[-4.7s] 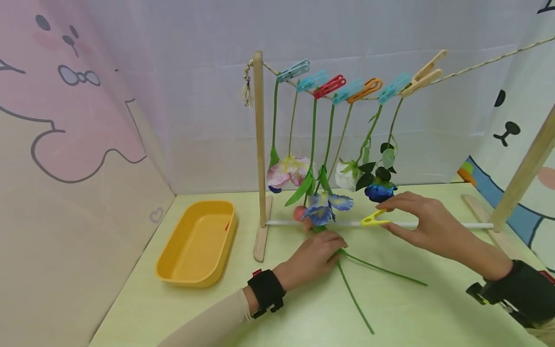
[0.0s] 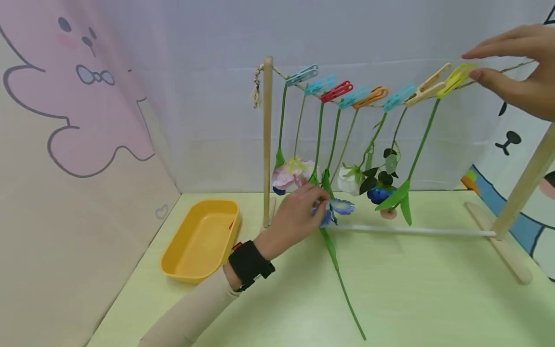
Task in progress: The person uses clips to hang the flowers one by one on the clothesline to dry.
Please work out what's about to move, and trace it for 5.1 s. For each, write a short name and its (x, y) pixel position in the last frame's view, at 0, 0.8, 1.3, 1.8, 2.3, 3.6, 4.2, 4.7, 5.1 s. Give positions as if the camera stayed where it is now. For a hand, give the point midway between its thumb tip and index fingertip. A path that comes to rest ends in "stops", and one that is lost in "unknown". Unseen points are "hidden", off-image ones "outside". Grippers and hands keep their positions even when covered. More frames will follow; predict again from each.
red clothespin: (232, 225) (232, 225) (232, 225) (232, 225) hidden (228, 204) (292, 238) (324, 248) (331, 246)

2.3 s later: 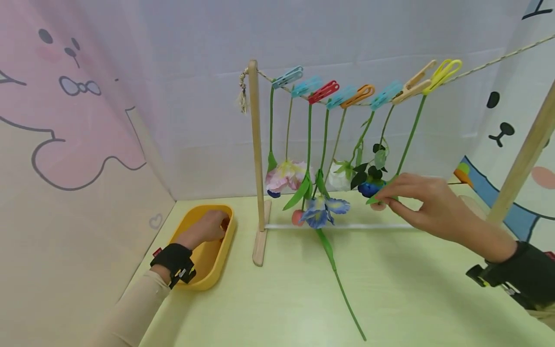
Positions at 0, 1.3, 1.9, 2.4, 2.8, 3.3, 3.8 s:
red clothespin: hidden (223, 208) (287, 240) (319, 248) (325, 245) (343, 239) (356, 231)
left hand: (226, 230) (226, 213) (290, 238) (315, 244) (322, 245) (326, 251) (332, 261)
right hand: (380, 204) (371, 218) (345, 238) (330, 249) (330, 250) (347, 243) (361, 234)

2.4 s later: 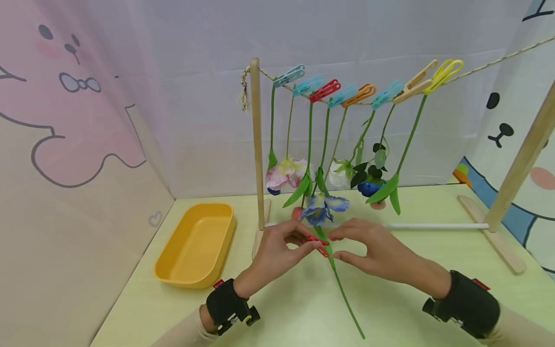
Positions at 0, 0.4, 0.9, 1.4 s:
red clothespin: (319, 247) (326, 245) (344, 239) (356, 230)
left hand: (315, 243) (322, 244) (326, 251) (331, 261)
right hand: (331, 248) (331, 250) (348, 242) (361, 233)

